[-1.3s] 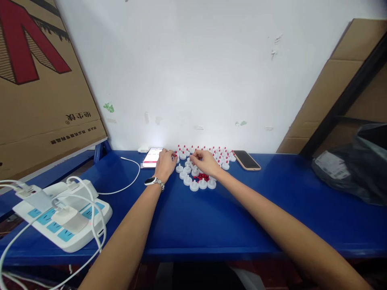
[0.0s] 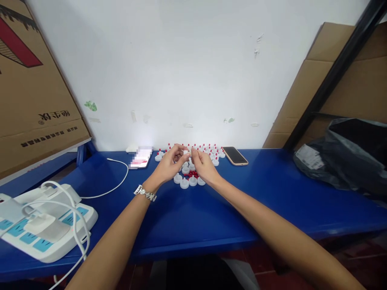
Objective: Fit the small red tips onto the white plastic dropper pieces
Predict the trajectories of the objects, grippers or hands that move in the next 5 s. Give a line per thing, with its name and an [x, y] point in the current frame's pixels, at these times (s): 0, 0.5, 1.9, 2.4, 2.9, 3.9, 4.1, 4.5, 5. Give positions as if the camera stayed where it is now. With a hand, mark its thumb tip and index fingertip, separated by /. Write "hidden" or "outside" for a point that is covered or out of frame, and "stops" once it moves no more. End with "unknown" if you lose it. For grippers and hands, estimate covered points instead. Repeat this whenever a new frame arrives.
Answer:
white plastic dropper piece: [186, 153] [166, 149] [184, 163] [171, 153] hidden hidden hidden hidden hidden
white plastic dropper piece: hidden hidden hidden hidden [174, 151] [186, 155] [187, 155] [177, 148] [173, 157]
left hand: [189, 155]/[188, 152] [168, 140]/[170, 147] [172, 159]/[171, 159] [162, 158]/[168, 154] [178, 157]/[174, 145] [190, 157]/[189, 154] [189, 152]/[187, 157] [182, 146]/[180, 149] [177, 158]/[176, 153]
right hand: [192, 148]/[195, 162] [196, 148]/[201, 161] [183, 163]/[189, 170] [171, 150]/[175, 149] [178, 145]/[181, 153] [191, 149]/[193, 164] [190, 149]/[193, 164] [195, 148]/[198, 161] [190, 168]/[190, 169]

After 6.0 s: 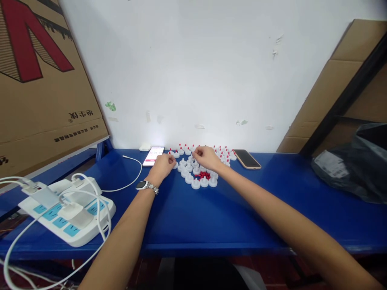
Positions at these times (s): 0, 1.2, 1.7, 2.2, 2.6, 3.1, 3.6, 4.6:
white plastic dropper piece: [175, 165] [200, 157] [201, 157] [182, 147] [184, 159] [180, 150] [202, 161] [187, 149]
left hand: [177, 163]/[177, 164] [204, 162]/[205, 152] [203, 151]/[200, 161] [187, 147]/[186, 147] [190, 162]/[191, 159] [185, 149]/[186, 146] [189, 153]/[189, 153] [184, 153]/[184, 156]
right hand: [194, 154]/[195, 159] [205, 152]/[208, 163] [206, 150]/[207, 163] [214, 147]/[215, 160] [204, 168]/[204, 170] [201, 162]/[204, 167] [203, 161]/[205, 166] [187, 144]/[189, 146]

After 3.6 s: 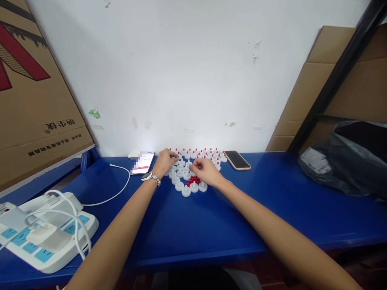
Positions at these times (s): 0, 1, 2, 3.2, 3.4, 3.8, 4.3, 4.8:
white plastic dropper piece: [191, 167] [178, 154] hidden hidden hidden hidden hidden hidden
white plastic dropper piece: hidden [171, 164] [189, 162] [187, 159] [161, 145] [177, 164] [175, 163] [186, 165]
left hand: [179, 158]/[179, 158] [172, 160]/[173, 162] [192, 167]/[190, 162] [192, 162]/[192, 159] [168, 148]/[172, 147] [181, 168]/[180, 161] [180, 166]/[182, 160] [168, 156]/[167, 153]
right hand: [191, 166]/[194, 171] [177, 149]/[180, 151] [193, 157]/[194, 168] [191, 157]/[198, 168] [200, 153]/[208, 163] [190, 174]/[190, 178] [179, 161]/[180, 162] [184, 161]/[186, 165]

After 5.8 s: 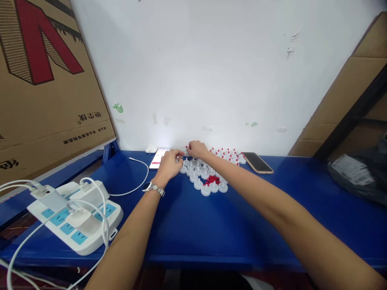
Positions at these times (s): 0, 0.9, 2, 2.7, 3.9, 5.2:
white plastic dropper piece: [182, 164] [216, 162] [203, 162] [197, 153] hidden hidden
white plastic dropper piece: hidden hidden hidden hidden [187, 165] [191, 157]
left hand: [179, 159]/[184, 156] [218, 169]/[215, 153] [206, 166]/[204, 160] [188, 161]/[188, 160] [189, 159]/[188, 160] [195, 157]/[195, 156]
right hand: [189, 149]/[190, 150] [220, 154]/[221, 168] [214, 165]/[213, 165] [198, 151]/[197, 152] [204, 161]/[205, 161] [195, 151]/[202, 159]

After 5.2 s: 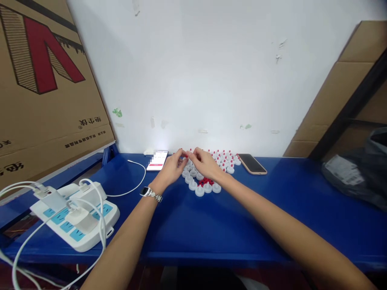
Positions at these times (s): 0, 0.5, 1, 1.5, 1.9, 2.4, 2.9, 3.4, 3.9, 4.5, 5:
white plastic dropper piece: [184, 159] [201, 163] [196, 156] [199, 166] [192, 154] [184, 156] [173, 157] hidden hidden hidden hidden
white plastic dropper piece: hidden hidden hidden hidden hidden hidden hidden [192, 158] [203, 162] [202, 162] [192, 165]
small red tip: hidden hidden hidden [204, 165] [193, 149] [185, 150] [175, 151] hidden hidden hidden hidden
left hand: [188, 159]/[189, 158] [205, 167]/[204, 158] [194, 153]/[197, 155] [203, 171]/[201, 165] [183, 166]/[186, 158] [173, 168]/[179, 160] [171, 167]/[174, 165] [196, 161]/[194, 155] [205, 162]/[204, 167] [202, 157]/[198, 168] [196, 169]/[195, 163]
right hand: [188, 153]/[195, 161] [206, 158]/[209, 167] [213, 150]/[214, 164] [203, 167]/[202, 166] [194, 152]/[193, 153] [186, 157]/[185, 157] [173, 155]/[174, 155] [195, 154]/[201, 164] [207, 156]/[210, 169] [210, 156]/[215, 169] [204, 172]/[206, 173]

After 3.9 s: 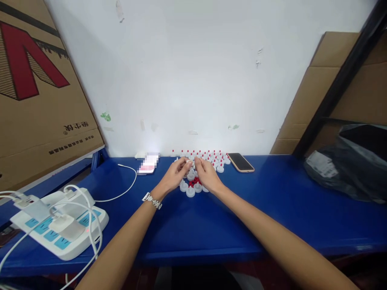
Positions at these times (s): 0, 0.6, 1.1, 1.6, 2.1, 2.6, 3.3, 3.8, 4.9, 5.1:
white plastic dropper piece: [190, 163] [190, 163] [181, 166] [174, 157] [173, 157] [173, 159] hidden hidden hidden hidden
white plastic dropper piece: hidden hidden hidden hidden hidden [169, 168] [186, 163] [191, 163] [188, 167] [194, 157]
small red tip: hidden hidden [194, 172] [176, 154] hidden hidden hidden hidden hidden hidden
left hand: [193, 163]/[192, 168] [189, 158]/[186, 169] [185, 170]/[184, 164] [167, 165]/[170, 153] [163, 172]/[170, 160] [163, 170]/[170, 160] [188, 164]/[188, 160] [194, 167]/[193, 160] [192, 172]/[190, 165] [191, 169]/[190, 162]
right hand: [195, 157]/[198, 170] [198, 157]/[202, 169] [193, 172]/[196, 174] [177, 155]/[175, 156] [174, 153]/[173, 154] [173, 151]/[175, 150] [190, 158]/[192, 163] [196, 155]/[199, 168] [191, 165]/[192, 166] [197, 155]/[195, 156]

